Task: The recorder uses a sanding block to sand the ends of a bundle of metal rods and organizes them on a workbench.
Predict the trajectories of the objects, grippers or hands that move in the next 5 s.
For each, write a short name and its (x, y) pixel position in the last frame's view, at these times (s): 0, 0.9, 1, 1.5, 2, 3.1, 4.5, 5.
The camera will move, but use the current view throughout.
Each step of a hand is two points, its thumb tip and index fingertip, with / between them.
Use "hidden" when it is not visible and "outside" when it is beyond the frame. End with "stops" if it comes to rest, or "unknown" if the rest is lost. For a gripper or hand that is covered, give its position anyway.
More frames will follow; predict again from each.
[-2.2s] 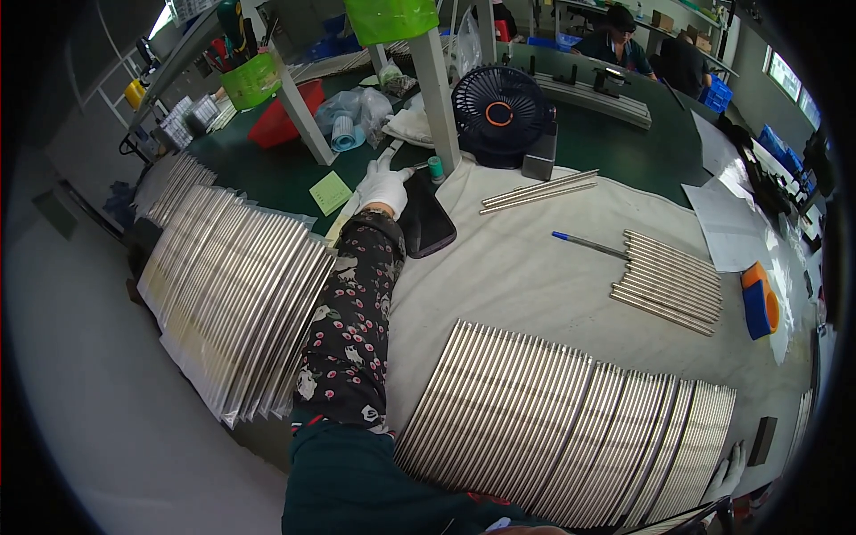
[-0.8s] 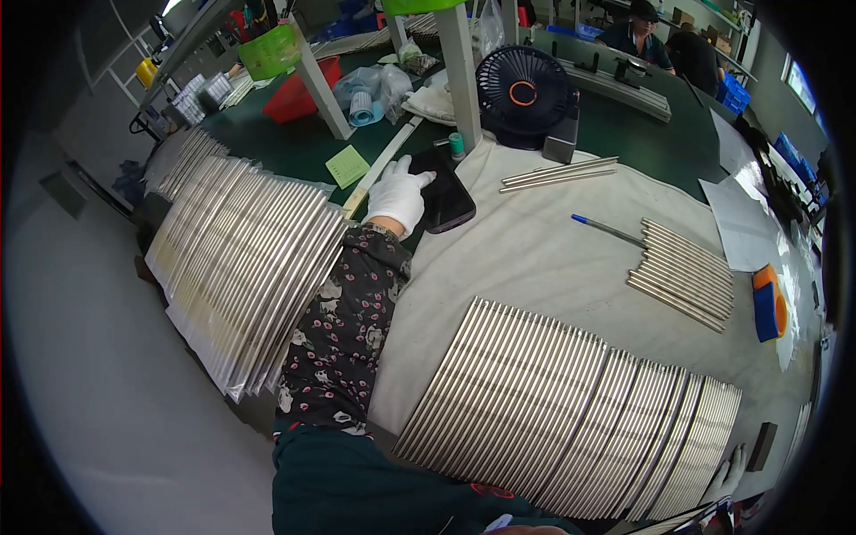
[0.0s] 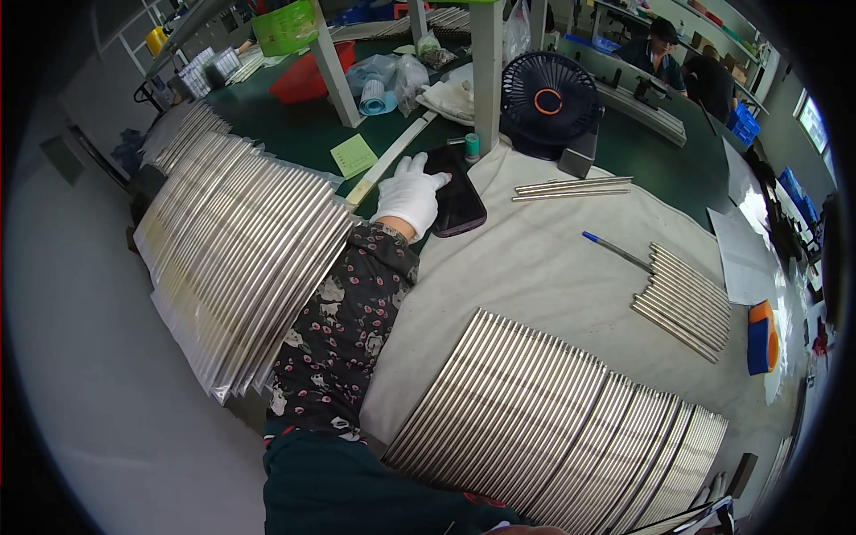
large row of metal rods: (564, 425) (564, 425) (564, 425) (564, 425) (581, 414) (579, 412) (576, 423) (574, 424)
left hand: (417, 199)/(447, 180) (416, 204)/(447, 181) (417, 198)/(447, 171) (404, 333)/(421, 297) (387, 331)/(403, 302) (391, 332)/(408, 303) (395, 338)/(410, 307) (396, 343)/(412, 312)
right hand: (705, 490)/(717, 478) (704, 491)/(715, 478) (705, 488)/(716, 475) (698, 488)/(704, 481) (670, 510)/(675, 502) (659, 510)/(666, 502) (640, 512)/(647, 507) (635, 518)/(636, 508)

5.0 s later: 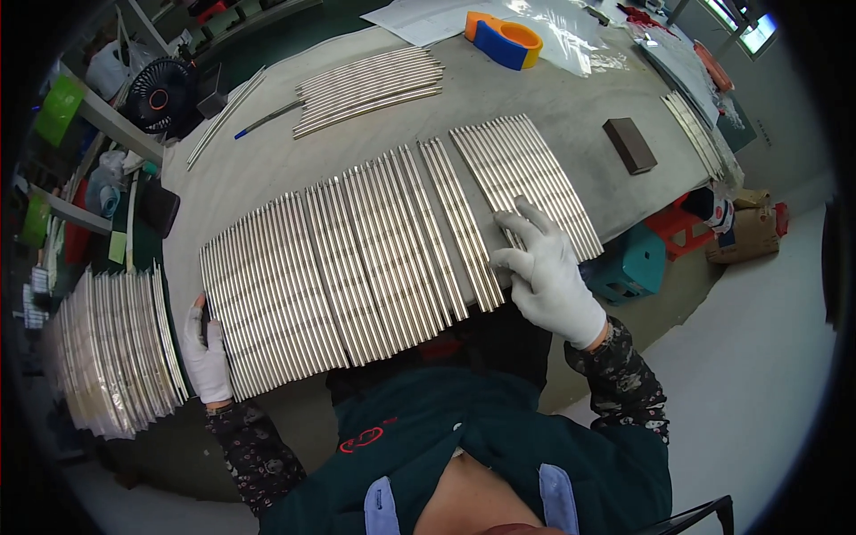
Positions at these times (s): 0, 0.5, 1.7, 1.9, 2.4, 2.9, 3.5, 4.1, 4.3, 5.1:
large row of metal rods: (391, 254) (390, 252) (367, 263) (366, 264) (359, 267) (354, 269) (344, 271) (328, 278) (323, 281) (308, 280)
right hand: (524, 271)/(503, 263) (501, 285)/(486, 281) (458, 309)/(439, 305) (456, 312)/(437, 307) (441, 317)/(421, 309) (425, 325)/(408, 316) (410, 330)/(390, 324) (390, 337)/(373, 326) (383, 338)/(362, 328) (355, 338)/(342, 331)

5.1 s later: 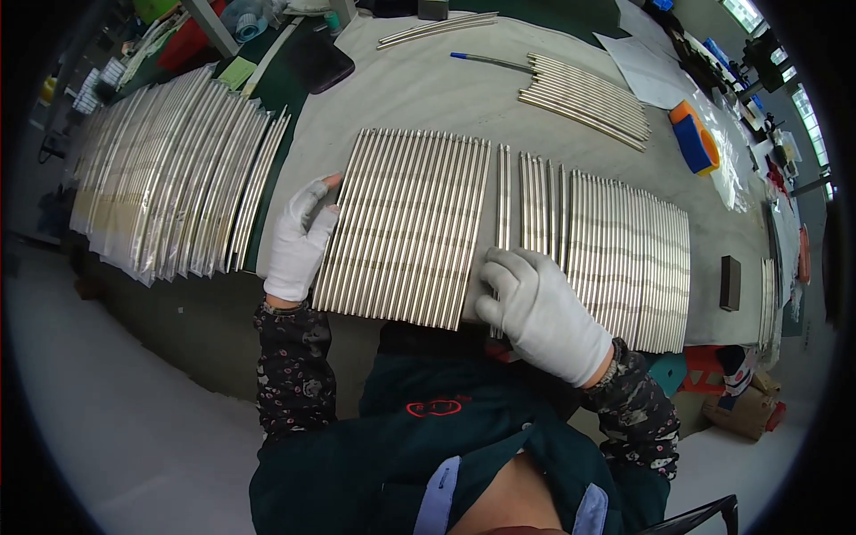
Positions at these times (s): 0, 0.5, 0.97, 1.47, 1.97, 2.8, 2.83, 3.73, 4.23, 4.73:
large row of metal rods: (506, 238) (500, 233) (491, 232) (485, 230) (486, 231) (584, 262) (584, 262) (588, 253) (587, 244) (605, 258)
small batch of metal rods: hidden (368, 223) (362, 224) (360, 226) (361, 224) (305, 183) (302, 182) (309, 191) stops
left hand: (333, 209)/(334, 179) (329, 208)/(332, 179) (332, 209)/(334, 182) (337, 209)/(337, 180) (336, 209)/(339, 182) (335, 209)/(319, 169) (327, 207)/(311, 167) (504, 326)/(535, 253) (526, 347)/(567, 289) (611, 316)/(648, 280)
right hand: (497, 310)/(485, 297) (478, 303)/(472, 288) (457, 301)/(459, 285) (444, 295)/(443, 278) (433, 286)/(428, 270) (567, 374)/(578, 365) (583, 388)/(607, 382) (641, 330)/(677, 291) (638, 313)/(661, 270) (699, 294)/(699, 275)

